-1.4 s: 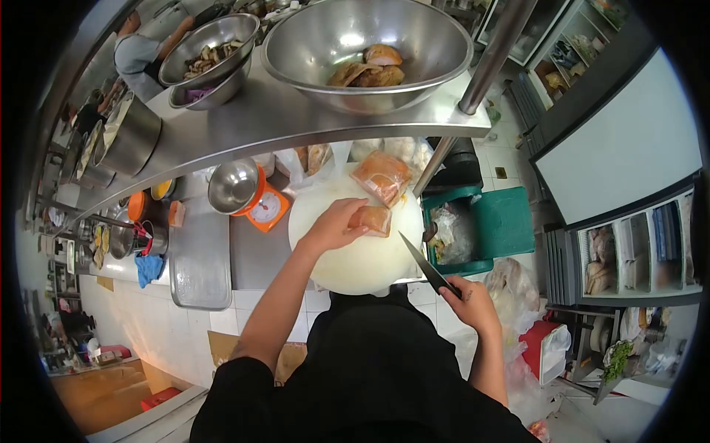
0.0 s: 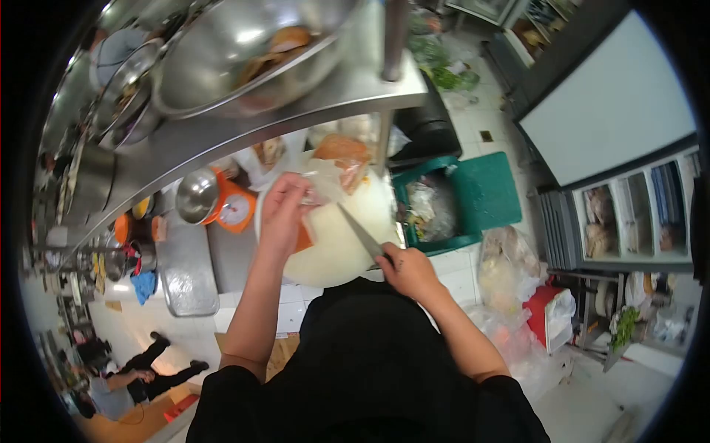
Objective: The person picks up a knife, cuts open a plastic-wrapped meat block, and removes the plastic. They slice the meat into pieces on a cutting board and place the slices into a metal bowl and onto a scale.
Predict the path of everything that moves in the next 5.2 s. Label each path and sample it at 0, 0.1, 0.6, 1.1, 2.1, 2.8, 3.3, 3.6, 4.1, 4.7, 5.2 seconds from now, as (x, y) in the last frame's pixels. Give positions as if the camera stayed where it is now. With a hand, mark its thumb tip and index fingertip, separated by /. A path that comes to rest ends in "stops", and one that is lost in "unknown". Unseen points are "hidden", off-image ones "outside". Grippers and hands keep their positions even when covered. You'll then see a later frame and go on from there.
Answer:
kitchen knife with black handle: (364, 236) (371, 245) (381, 244) (349, 235) (332, 264) (324, 250) (333, 223) (367, 221) (367, 236) (355, 238) (352, 237)
orange-brown meat block: (301, 237) (301, 237) (301, 237) (297, 224) (286, 240) (290, 238) (264, 232) (264, 232) (270, 228) (278, 225) (196, 190)
clear plastic wrapper: (321, 184) (388, 190) hidden hidden hidden hidden hidden hidden hidden hidden hidden
brown meat slice: hidden hidden hidden hidden hidden hidden (334, 210) (335, 205) (284, 187) (234, 51) (234, 51)
left hand: (300, 182)/(305, 185) (374, 185)/(376, 186) (359, 198)/(359, 177) (305, 238)/(287, 203) (307, 249)/(293, 226) (310, 246)/(297, 228) (271, 199)/(268, 189) (329, 208)/(327, 194) (251, 220)/(228, 188) (295, 237)/(280, 206) (213, 199)/(196, 180)
right hand: (380, 259)/(386, 256) (380, 260)/(386, 256) (399, 271)/(401, 261) (365, 261)/(365, 241) (353, 292)/(358, 279) (343, 274)/(351, 268) (350, 252)/(356, 242) (379, 251)/(386, 244) (382, 269)/(388, 262) (371, 265)/(381, 260) (367, 265)/(378, 261)

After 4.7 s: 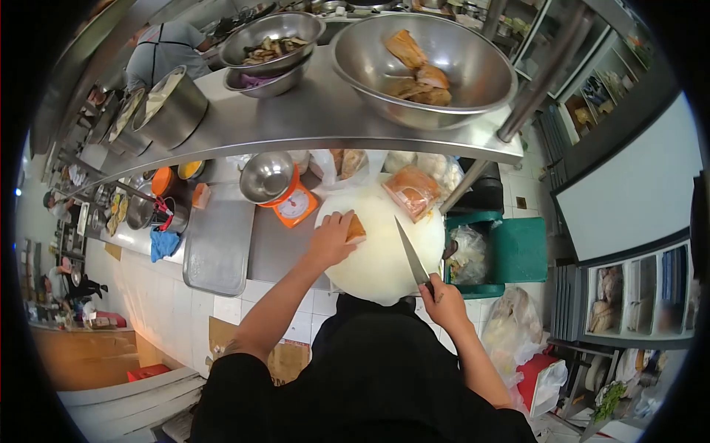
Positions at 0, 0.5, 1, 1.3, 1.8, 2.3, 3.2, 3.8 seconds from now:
kitchen knife with black handle: (414, 260) (411, 259) (412, 257) (412, 256) (410, 258) (394, 251) (375, 253) (419, 250)
orange-brown meat block: (353, 228) (274, 171) (277, 173) (274, 173) (329, 208) (358, 241) (347, 235) (359, 253)
left hand: (356, 246)/(351, 213) (283, 185)/(269, 163) (282, 189)/(270, 160) (279, 186)/(263, 154) (322, 226)/(338, 194) (359, 247)/(345, 225) (359, 246)/(342, 229) (376, 234)/(371, 218)
right hand: (422, 287)/(431, 285) (419, 286)/(428, 285) (417, 283)/(427, 283) (418, 282)/(427, 282) (416, 284)/(423, 279) (406, 283)/(411, 269) (388, 277)/(399, 279) (429, 278)/(437, 284)

